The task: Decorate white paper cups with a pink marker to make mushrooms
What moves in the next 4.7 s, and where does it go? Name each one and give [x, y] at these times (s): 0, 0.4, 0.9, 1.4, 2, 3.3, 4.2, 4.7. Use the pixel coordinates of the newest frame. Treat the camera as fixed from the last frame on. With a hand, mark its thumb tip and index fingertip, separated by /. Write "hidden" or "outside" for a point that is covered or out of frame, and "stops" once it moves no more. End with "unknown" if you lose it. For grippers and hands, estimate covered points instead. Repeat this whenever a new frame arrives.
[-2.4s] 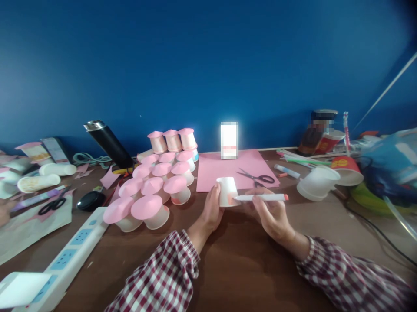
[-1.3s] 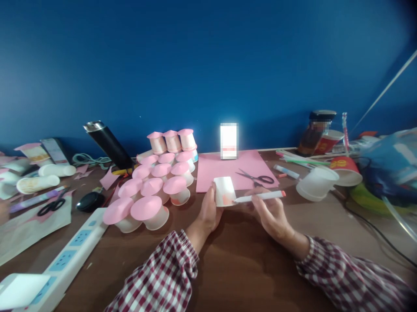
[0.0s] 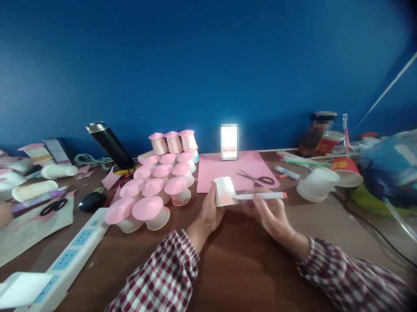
right hand: [255, 193]/[249, 195] [255, 194]/[249, 197] [253, 195]/[248, 198] [253, 196]/[248, 197] [251, 199]/[246, 201] [251, 199]/[245, 200] [251, 200]/[247, 205] [255, 198]/[248, 202]

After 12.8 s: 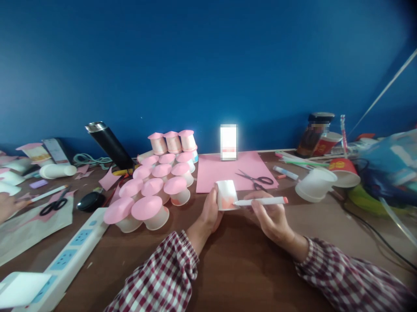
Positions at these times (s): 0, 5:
left hand: [217, 182]/[230, 188] [221, 191]/[221, 184]
right hand: [253, 199]/[248, 201] [247, 204]/[243, 201]

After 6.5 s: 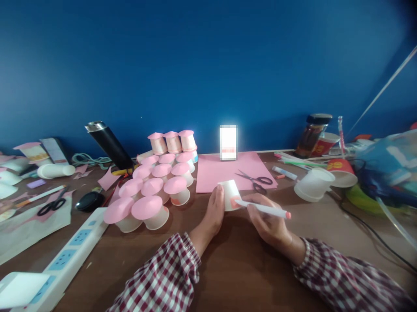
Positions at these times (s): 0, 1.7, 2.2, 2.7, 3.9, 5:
right hand: [248, 205]/[244, 203] [249, 203]/[245, 199] [249, 202]/[245, 199] [253, 201]/[248, 199] [250, 200]/[247, 198] [255, 197]/[249, 201]

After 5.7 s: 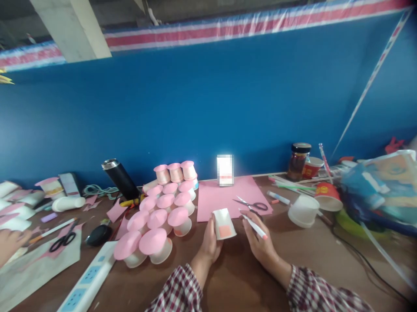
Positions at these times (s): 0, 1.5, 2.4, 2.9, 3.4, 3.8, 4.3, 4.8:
white paper cup with pink marking: [224, 224] [230, 223] stops
white marker with pink end: [254, 226] [245, 227] stops
left hand: [218, 217]/[222, 212] [224, 225]/[223, 209] [235, 227]/[237, 227] [235, 229]/[236, 228] [234, 231]/[236, 232] [235, 231]/[235, 232] [236, 229]/[236, 231] [237, 230]/[232, 213]
right hand: [245, 221]/[241, 214] [235, 228]/[234, 210] [238, 233]/[238, 213] stops

